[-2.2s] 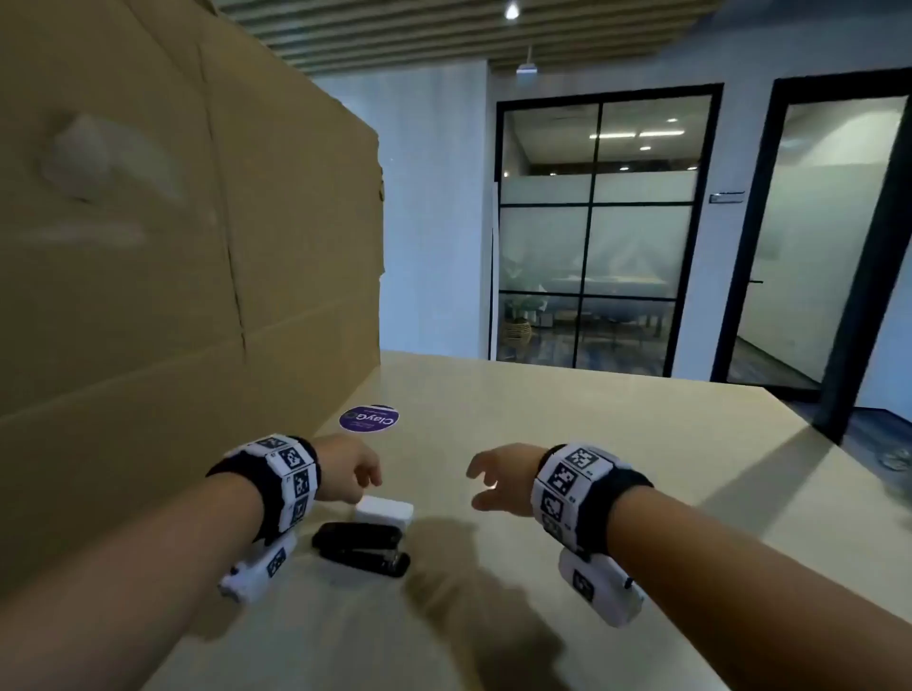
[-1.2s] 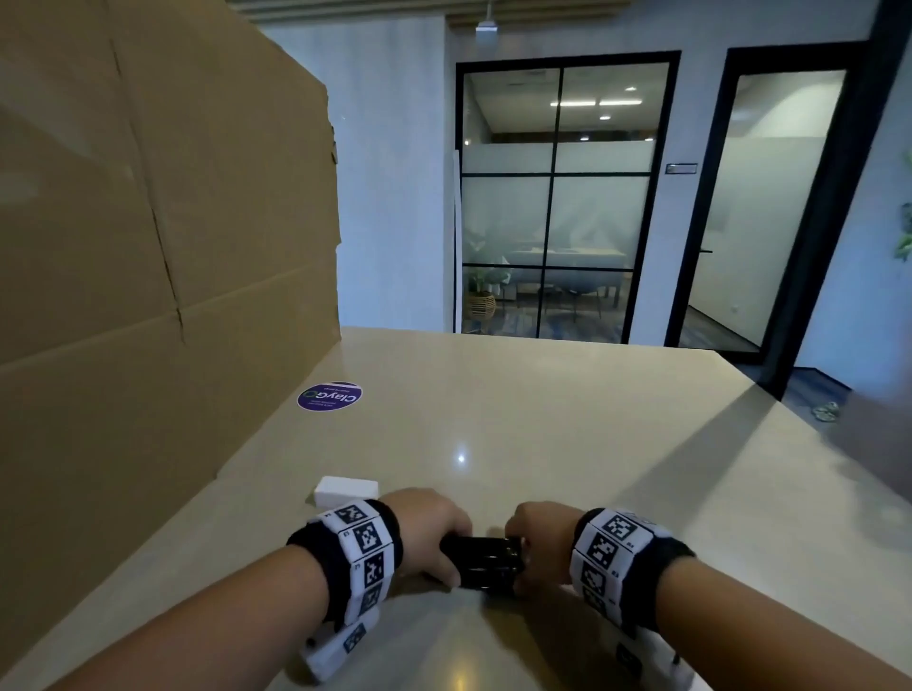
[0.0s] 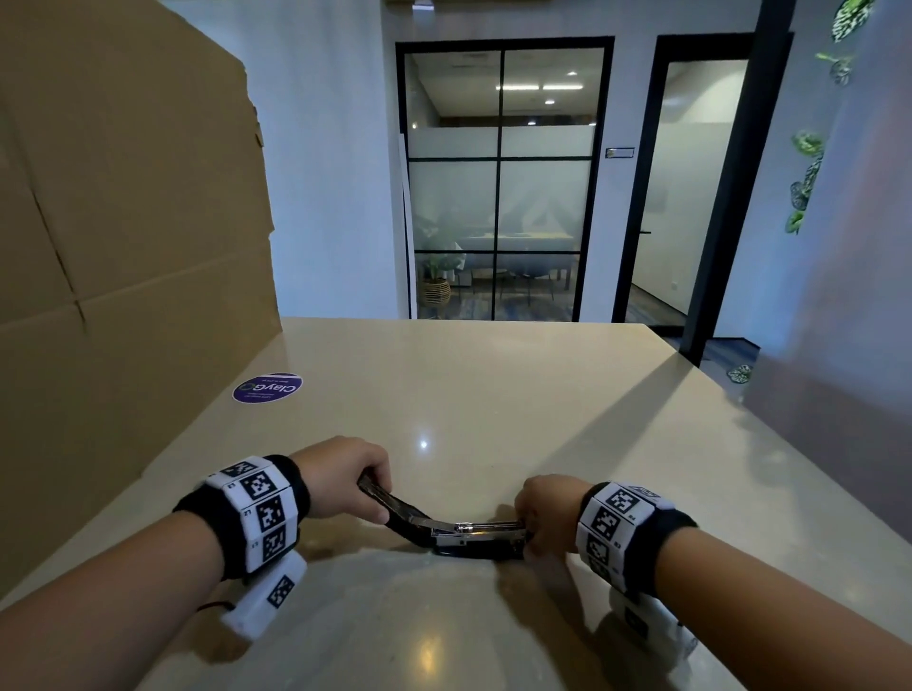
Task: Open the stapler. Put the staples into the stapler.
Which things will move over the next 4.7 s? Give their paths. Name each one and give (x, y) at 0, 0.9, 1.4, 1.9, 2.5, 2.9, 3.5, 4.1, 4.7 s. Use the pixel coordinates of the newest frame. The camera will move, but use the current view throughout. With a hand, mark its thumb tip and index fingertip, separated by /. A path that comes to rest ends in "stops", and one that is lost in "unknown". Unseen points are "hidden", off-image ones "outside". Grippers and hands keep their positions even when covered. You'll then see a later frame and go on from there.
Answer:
small white staple box: hidden hidden (319, 477) (448, 467) (466, 484) (466, 483) (450, 476) stops
left hand: (390, 517)/(387, 496) (346, 478)/(335, 490) (318, 485)/(311, 481) (446, 480)/(453, 460) (466, 498)/(473, 477) (463, 495)/(472, 480) (463, 493)/(457, 466) (459, 482)/(450, 460) (460, 460)/(445, 440)
right hand: (533, 548)/(533, 536) (531, 546)/(531, 535) (530, 549)/(528, 531) (529, 548)/(526, 528) (483, 478)/(469, 460) (479, 484)/(466, 461) (462, 475)/(471, 460) (458, 475)/(448, 462) (452, 456)/(470, 467)

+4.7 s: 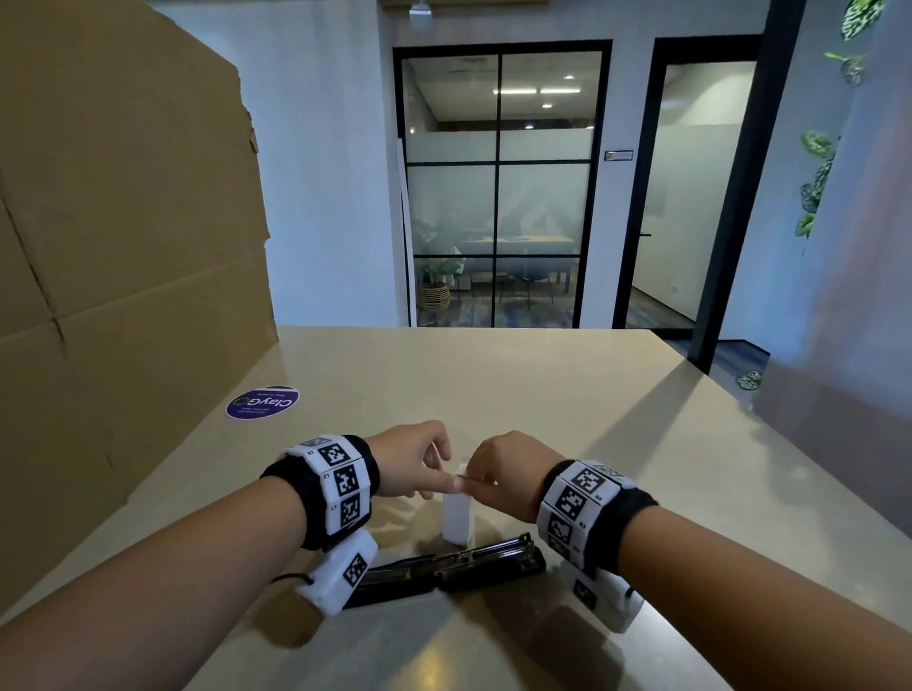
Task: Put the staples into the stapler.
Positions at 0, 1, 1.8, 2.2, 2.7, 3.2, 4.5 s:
left hand: (466, 486)/(449, 464) (451, 503)/(445, 482) (454, 505)/(452, 478) (451, 508)/(450, 486) (455, 504)/(448, 481) (448, 501)/(446, 470) (458, 511)/(454, 469)
right hand: (457, 482)/(477, 493) (467, 492)/(449, 493) (458, 497)/(451, 495) (453, 500)/(450, 494) (456, 456)/(457, 454) (482, 461)/(472, 459) (465, 483)/(462, 487)

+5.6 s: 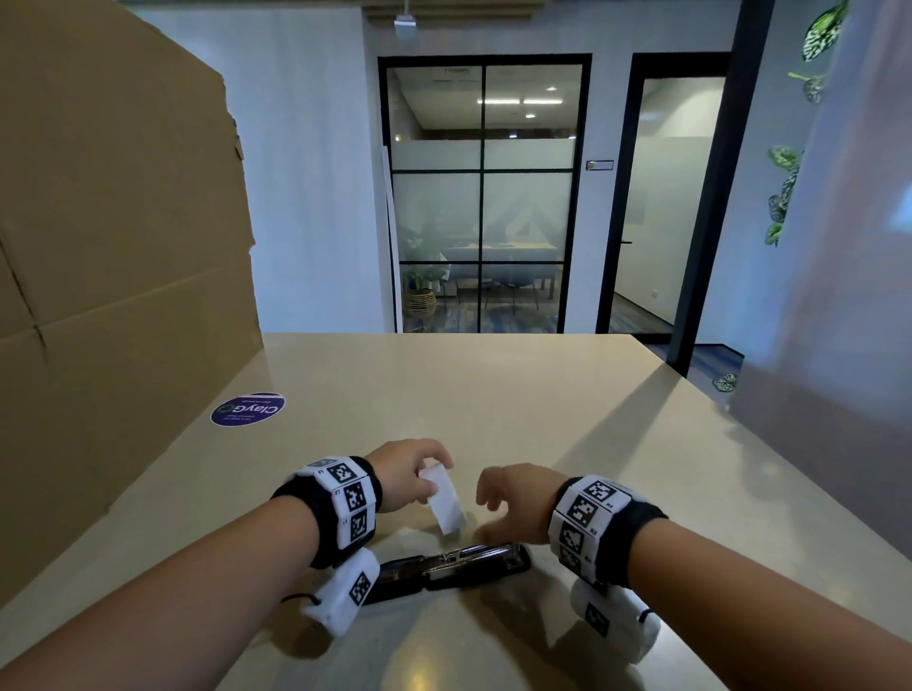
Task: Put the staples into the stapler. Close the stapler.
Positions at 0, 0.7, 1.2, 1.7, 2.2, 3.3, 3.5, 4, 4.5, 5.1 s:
black stapler: (439, 571) (443, 571) (430, 572) (424, 573) (443, 560) (502, 563) (502, 566) (481, 563) (478, 579) (477, 565)
small white staple box: (442, 499) (456, 517) (456, 517) (456, 517) (456, 517) hidden hidden (459, 516) (458, 519) (345, 529)
left hand: (435, 486)/(452, 465) (440, 499)/(434, 492) (358, 600)/(367, 566) (359, 593)/(370, 560) (377, 540)/(385, 522) (505, 571)/(500, 544) (505, 573)/(500, 546) (460, 491)/(468, 492) (441, 526)/(461, 501) (320, 531)/(350, 511)
right hand: (475, 536)/(479, 500) (501, 569)/(493, 542) (497, 503)/(469, 499) (477, 548)/(449, 522) (513, 568)/(504, 547) (519, 562)/(512, 541) (521, 563)/(510, 543) (518, 555)/(506, 535) (519, 551)/(476, 536) (488, 524)/(466, 512)

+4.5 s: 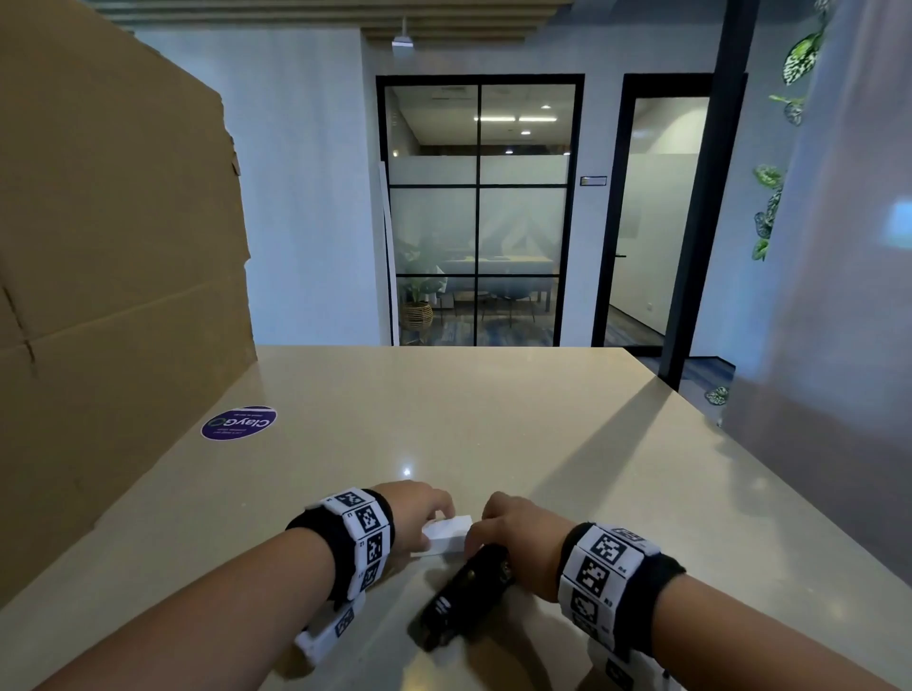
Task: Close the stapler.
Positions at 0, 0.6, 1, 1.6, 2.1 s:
black stapler: (465, 596) (465, 582) (358, 534) (248, 531) (249, 522)
small white staple box: (446, 534) (332, 544) (219, 578) (216, 577) (229, 564)
left hand: (429, 542)/(449, 516) (306, 547)/(338, 526) (180, 592)/(224, 563) (184, 591)/(219, 560) (195, 570)/(229, 547)
right hand: (506, 567)/(463, 551) (475, 540)/(454, 528) (388, 514)/(390, 506) (278, 517)/(272, 512) (277, 508)/(266, 501)

